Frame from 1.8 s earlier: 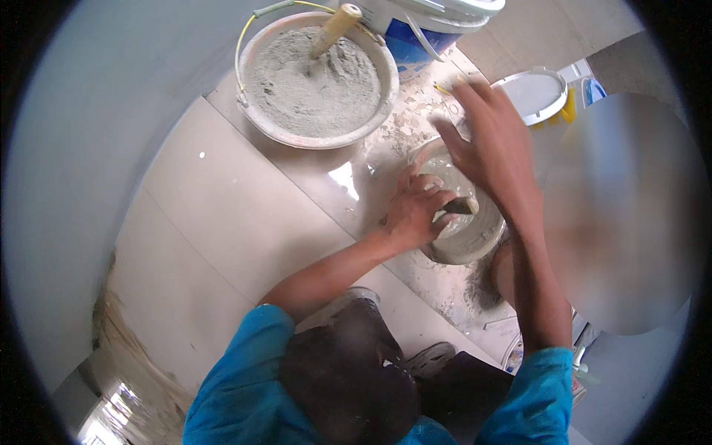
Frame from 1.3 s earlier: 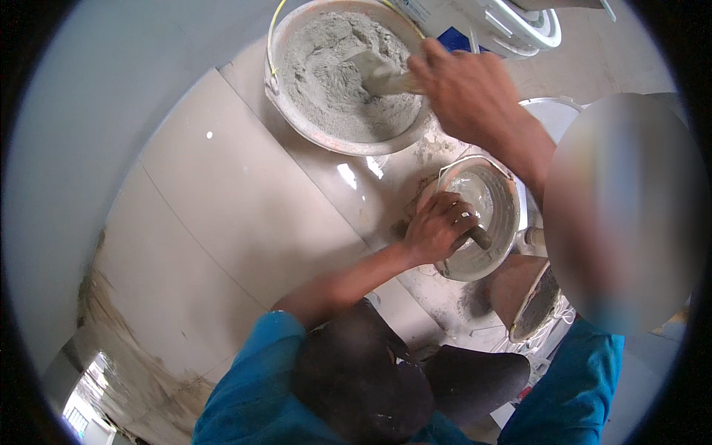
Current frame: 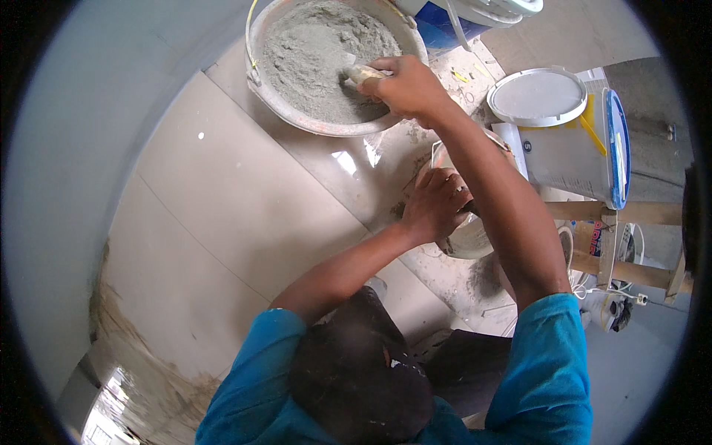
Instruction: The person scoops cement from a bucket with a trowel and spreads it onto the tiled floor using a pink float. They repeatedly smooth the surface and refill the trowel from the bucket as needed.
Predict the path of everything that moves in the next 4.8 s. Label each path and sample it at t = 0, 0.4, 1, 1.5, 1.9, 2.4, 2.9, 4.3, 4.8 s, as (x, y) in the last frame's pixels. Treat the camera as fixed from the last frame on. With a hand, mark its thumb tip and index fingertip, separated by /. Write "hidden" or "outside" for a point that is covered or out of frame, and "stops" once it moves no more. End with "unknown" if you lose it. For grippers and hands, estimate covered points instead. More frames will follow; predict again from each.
trowel with light wooden handle: (356, 72) (364, 65) (495, 140) (502, 213) (500, 213) (378, 59) (372, 38) hidden hidden
orange mixing bucket of wet cement: (465, 211) (465, 211) (465, 211) (465, 211) (465, 211) (465, 211) (465, 211) (462, 293) (473, 358)
cement-coated trowel with dark handle: (469, 207) (472, 207) (460, 209) (445, 196) (446, 195) (470, 211) (472, 181) hidden hidden
left hand: (463, 212)/(469, 192) (466, 212)/(471, 195) (458, 218)/(461, 201) (451, 210)/(445, 189) (454, 208)/(447, 187) (463, 221)/(467, 201) (455, 211)/(439, 167) (436, 291)/(440, 266) (480, 347)/(474, 338)
right hand: (367, 87)/(369, 75) (386, 92)/(384, 84) (524, 191)/(520, 166) (510, 251)/(520, 230) (508, 255)/(516, 231) (446, 90)/(466, 53) (488, 196)/(488, 183) (476, 306)/(474, 304) (482, 379)/(482, 375)

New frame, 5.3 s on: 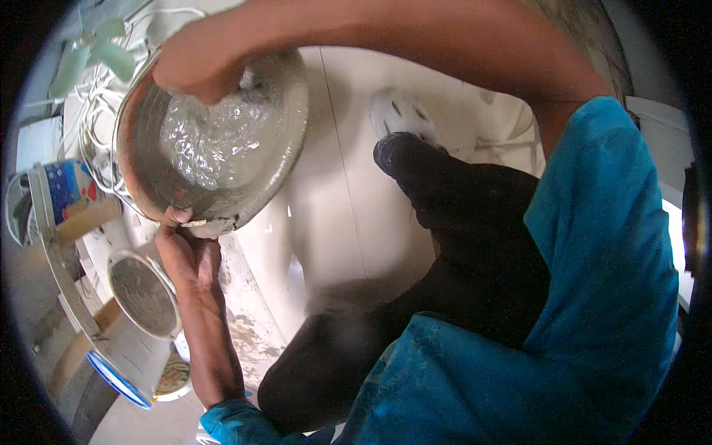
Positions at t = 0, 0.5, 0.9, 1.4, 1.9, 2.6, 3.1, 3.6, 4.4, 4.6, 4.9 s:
orange mixing bucket of wet cement: (214, 139) (215, 16) outside outside outside outside outside outside outside stops
cement-coated trowel with dark handle: (245, 80) hidden hidden hidden outside outside outside outside hidden hidden hidden
left hand: (187, 213)/(187, 189) (192, 46)/(188, 47) outside outside outside outside outside outside stops
right hand: (211, 87)/(201, 81) outside outside outside outside outside outside outside outside outside outside

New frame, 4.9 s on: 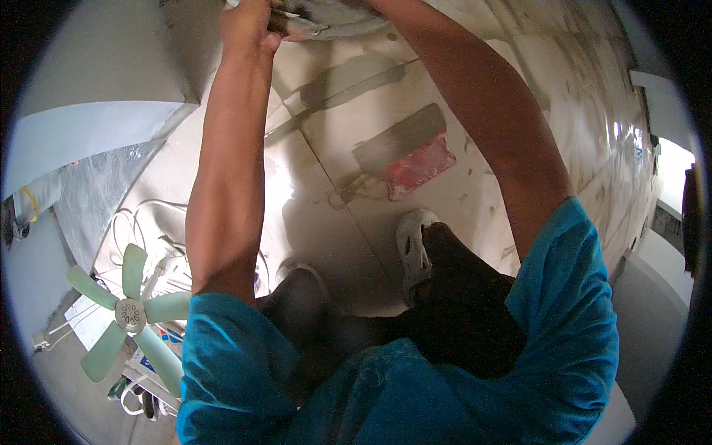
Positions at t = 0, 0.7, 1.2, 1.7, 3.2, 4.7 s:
orange mixing bucket of wet cement: (325, 16) (335, 4) (319, 5) outside (337, 4) (347, 16)

